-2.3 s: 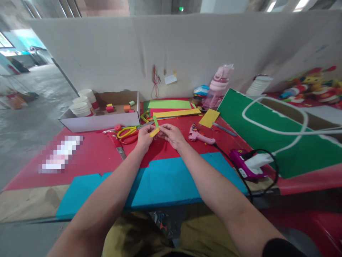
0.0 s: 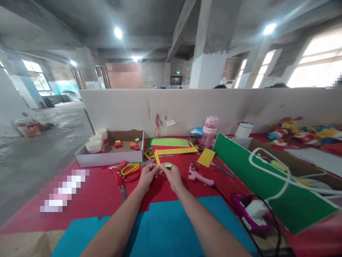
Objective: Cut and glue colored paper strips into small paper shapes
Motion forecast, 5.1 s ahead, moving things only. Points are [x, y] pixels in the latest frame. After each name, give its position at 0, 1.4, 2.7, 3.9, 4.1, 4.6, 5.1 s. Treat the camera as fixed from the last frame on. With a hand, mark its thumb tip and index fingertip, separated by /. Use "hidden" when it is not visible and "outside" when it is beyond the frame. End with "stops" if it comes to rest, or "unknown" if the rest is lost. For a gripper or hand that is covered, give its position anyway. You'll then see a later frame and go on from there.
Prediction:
right hand: [161, 165]/[161, 166] [167, 160]/[166, 164] [162, 164]/[163, 166] [160, 167]/[161, 168] stops

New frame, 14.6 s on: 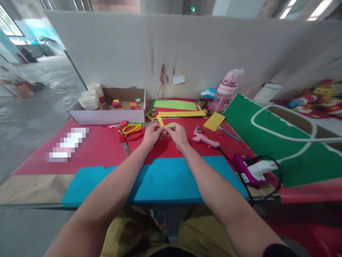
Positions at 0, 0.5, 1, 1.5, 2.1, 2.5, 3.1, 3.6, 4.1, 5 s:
right hand: [164, 126]/[166, 127] [164, 126]/[165, 128] [172, 120]/[169, 125] [164, 125]/[165, 127] [168, 123]/[169, 124] [163, 125]/[166, 127] stops

